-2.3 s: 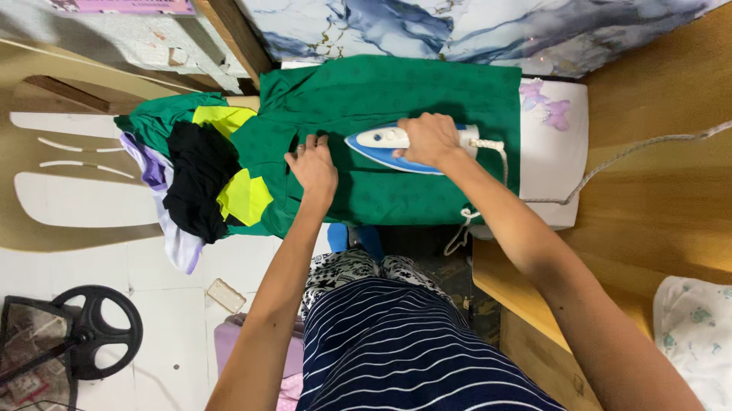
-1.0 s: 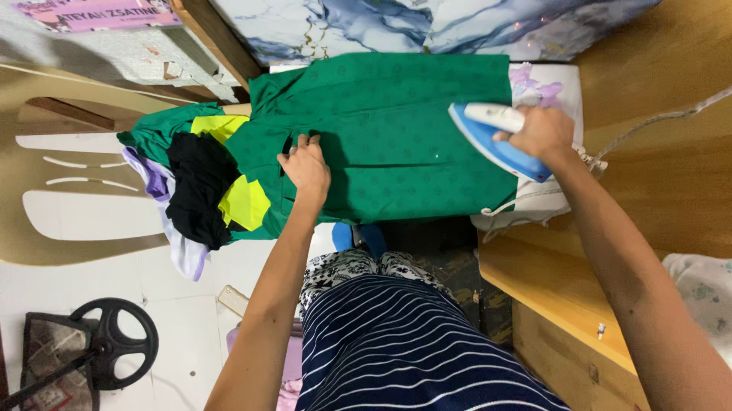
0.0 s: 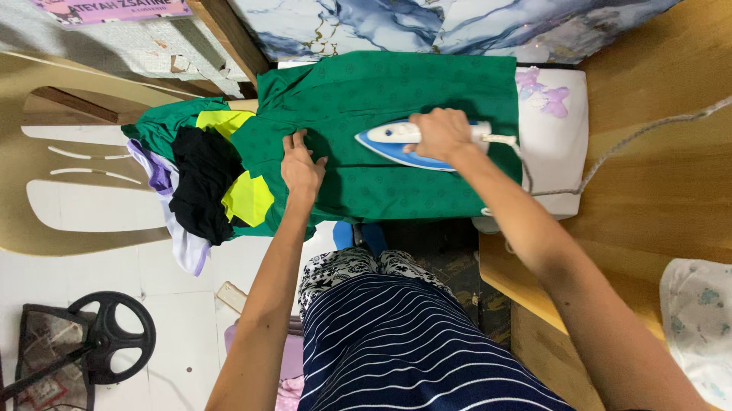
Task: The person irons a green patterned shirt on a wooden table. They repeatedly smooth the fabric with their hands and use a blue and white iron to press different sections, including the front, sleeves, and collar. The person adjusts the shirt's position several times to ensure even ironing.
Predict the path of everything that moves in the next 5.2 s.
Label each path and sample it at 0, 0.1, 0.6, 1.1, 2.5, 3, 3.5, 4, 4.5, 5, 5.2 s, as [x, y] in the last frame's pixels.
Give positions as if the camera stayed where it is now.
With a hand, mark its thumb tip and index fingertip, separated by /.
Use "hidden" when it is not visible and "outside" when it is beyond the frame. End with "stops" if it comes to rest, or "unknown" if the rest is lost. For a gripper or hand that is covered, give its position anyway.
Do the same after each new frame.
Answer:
green patterned shirt: [372, 120] [372, 114] [371, 141] [385, 140] [387, 110] [372, 142] [400, 138] [396, 143] [392, 145] [408, 139] [411, 147]
blue and white iron: [419, 144] [404, 144] [439, 148] [484, 152] [336, 152] [420, 142] [561, 92] [598, 127] [598, 147] stops
left hand: [324, 162]/[305, 132] [325, 162]/[304, 132] [326, 164]/[300, 132] [321, 160]/[252, 124] [251, 120]/[245, 112] [257, 126]/[242, 123] [309, 95]/[299, 89] [362, 162]/[363, 156] [373, 187]/[375, 182] [274, 156]/[272, 175] [280, 151]/[292, 153]
right hand: [403, 154]/[417, 129] [389, 153]/[402, 128] [421, 150]/[436, 127] [473, 146]/[497, 127] [331, 157]/[337, 130] [419, 139]/[441, 117] [555, 102]/[585, 100] [577, 133]/[611, 154] [447, 141]/[461, 142] [329, 183]/[332, 160] [336, 212]/[330, 184]

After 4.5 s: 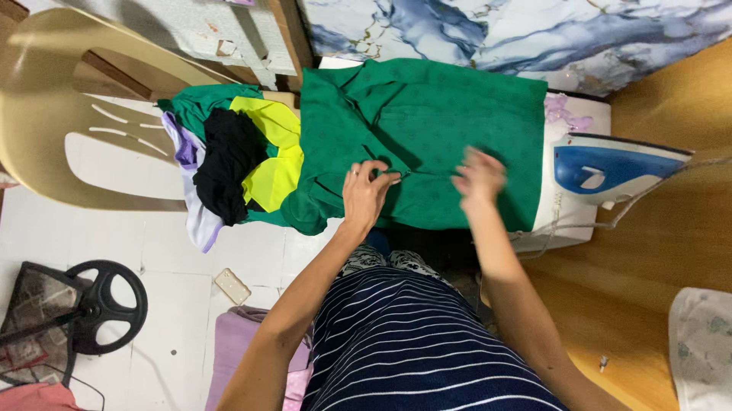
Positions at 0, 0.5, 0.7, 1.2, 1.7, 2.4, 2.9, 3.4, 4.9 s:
green patterned shirt: [417, 143] [430, 142] [432, 150] [407, 171] [407, 189] [454, 123] [442, 139] [440, 139] [423, 166]
left hand: [393, 180]/[396, 176] [297, 142]/[291, 162] [304, 138]/[315, 142] [266, 144]/[280, 140] [327, 102]/[340, 138] [326, 44]/[300, 40] [371, 23]/[359, 22] [365, 72]/[360, 60] [399, 123]/[392, 113]
right hand: [468, 149]/[479, 152] [349, 173]/[353, 153] [353, 200]/[350, 175] [329, 99]/[304, 97] [343, 136]/[326, 127] [650, 69]/[638, 76] [592, 55]/[608, 43] [574, 72]/[601, 64] [464, 105]/[496, 79]

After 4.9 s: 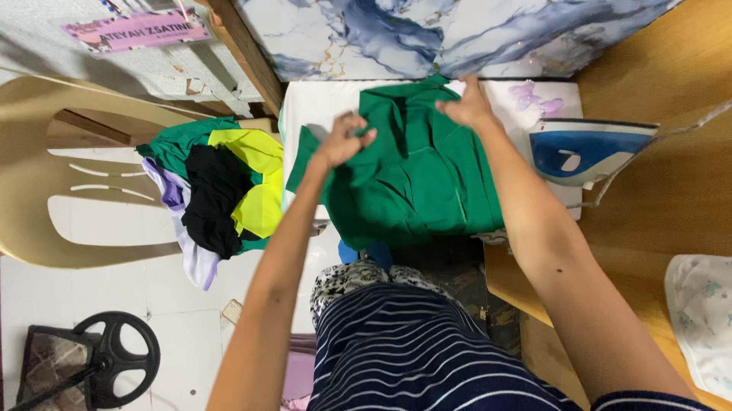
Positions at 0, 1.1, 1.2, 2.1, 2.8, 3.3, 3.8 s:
green patterned shirt: [406, 171] [440, 233] [437, 222] [400, 192] [403, 177] [403, 175] [412, 173]
left hand: [375, 133]/[367, 124] [415, 244]/[417, 231] [388, 197]/[387, 193] [447, 140]/[414, 141] [423, 106]/[432, 102] [408, 150]/[413, 129] [443, 114]/[402, 97]
right hand: [438, 105]/[465, 74] [475, 232]/[483, 226] [477, 208]/[491, 207] [463, 133]/[473, 124] [427, 260]/[440, 246] [508, 113]/[521, 117] [540, 110]/[553, 94]

